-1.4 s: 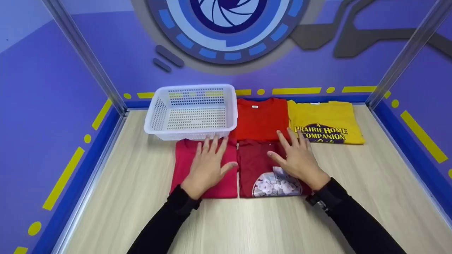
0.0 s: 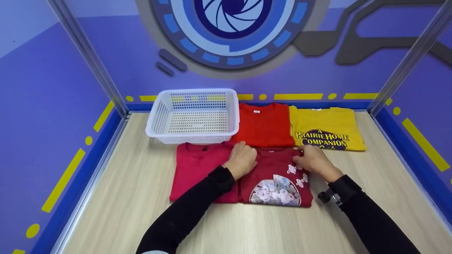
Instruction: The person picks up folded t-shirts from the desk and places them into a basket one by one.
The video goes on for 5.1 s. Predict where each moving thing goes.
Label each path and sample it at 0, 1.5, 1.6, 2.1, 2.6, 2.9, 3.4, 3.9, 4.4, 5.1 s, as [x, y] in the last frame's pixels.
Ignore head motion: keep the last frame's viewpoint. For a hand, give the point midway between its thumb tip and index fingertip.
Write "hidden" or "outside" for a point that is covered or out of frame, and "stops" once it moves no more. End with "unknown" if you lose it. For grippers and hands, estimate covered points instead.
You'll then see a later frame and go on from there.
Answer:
dark red t-shirt with floral print: [274, 175] [268, 143] [261, 137] [210, 113] [190, 119] [190, 119] [194, 122] [196, 120] [196, 120] [200, 115]
left hand: [255, 161] [237, 126] [229, 120] [181, 93] [166, 94] [167, 96] [173, 112] [176, 112] [181, 107] [194, 124]
right hand: [297, 156] [303, 125] [298, 121] [249, 100] [222, 100] [223, 103] [223, 115] [223, 115] [221, 112] [214, 129]

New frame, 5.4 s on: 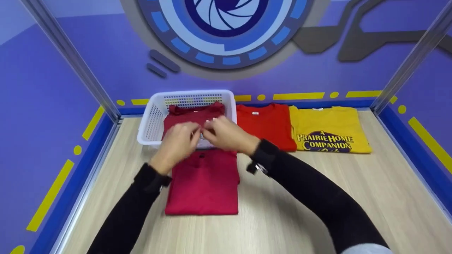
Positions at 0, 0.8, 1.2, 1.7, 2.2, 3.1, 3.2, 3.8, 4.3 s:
crimson pink t-shirt: [203, 181] [216, 188] [245, 186] [255, 185] [256, 185] [253, 179] [251, 174] [210, 141] [184, 129]
left hand: [202, 135] [203, 181] [228, 184] [225, 164] [231, 165] [228, 161] [225, 159] [179, 123] [160, 107]
right hand: [209, 138] [239, 183] [265, 181] [284, 163] [280, 160] [280, 154] [280, 151] [250, 124] [218, 111]

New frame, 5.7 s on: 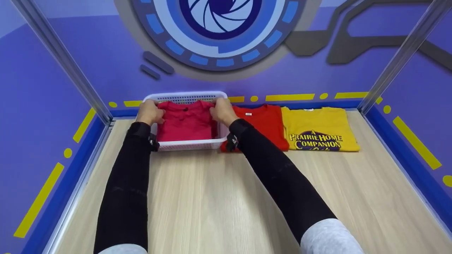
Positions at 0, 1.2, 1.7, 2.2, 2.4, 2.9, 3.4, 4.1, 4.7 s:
bright red t-shirt: [261, 126] [261, 126] [261, 126] [261, 126] [261, 126] [261, 126] [257, 130] [253, 140] [253, 159]
left hand: [165, 111] [180, 124] [185, 137] [229, 137] [248, 152] [249, 151] [249, 147] [254, 160] [249, 181]
right hand: [214, 110] [205, 124] [202, 140] [232, 131] [250, 142] [268, 144] [269, 144] [264, 156] [266, 175]

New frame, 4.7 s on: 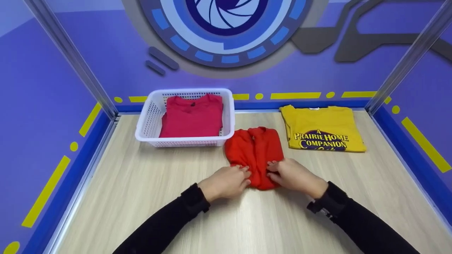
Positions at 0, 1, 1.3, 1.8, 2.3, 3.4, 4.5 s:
bright red t-shirt: [255, 156] [259, 173] [256, 177] [256, 179] [256, 179] [256, 176] [203, 140]
left hand: [252, 179] [246, 174] [235, 180] [220, 165] [227, 155] [231, 152] [173, 113]
right hand: [269, 173] [272, 166] [278, 170] [285, 155] [279, 152] [285, 143] [246, 118]

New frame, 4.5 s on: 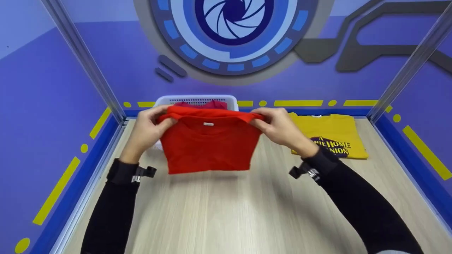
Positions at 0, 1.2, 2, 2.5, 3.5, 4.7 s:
bright red t-shirt: [210, 142] [192, 123] [195, 122] stops
left hand: [181, 117] [171, 98] [173, 103] [174, 102] [190, 143] [241, 172]
right hand: [250, 122] [226, 104] [228, 108] [229, 107] [215, 149] [294, 140]

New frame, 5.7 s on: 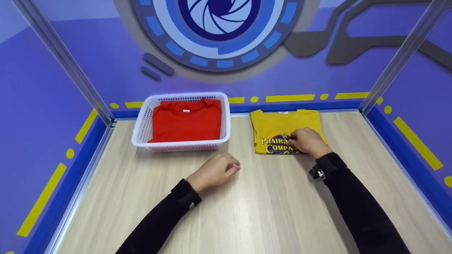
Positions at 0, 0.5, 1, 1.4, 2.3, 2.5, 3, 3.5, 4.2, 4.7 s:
yellow printed t-shirt: [287, 131] [264, 136] [261, 138] [261, 148] [260, 175] [259, 179] stops
left hand: [242, 169] [256, 154] [247, 148] [247, 159] [245, 187] [243, 193] [224, 162] [229, 161] stops
right hand: [291, 142] [268, 149] [279, 141] [283, 153] [284, 181] [285, 184] [287, 152] [283, 153] [283, 155] [286, 153]

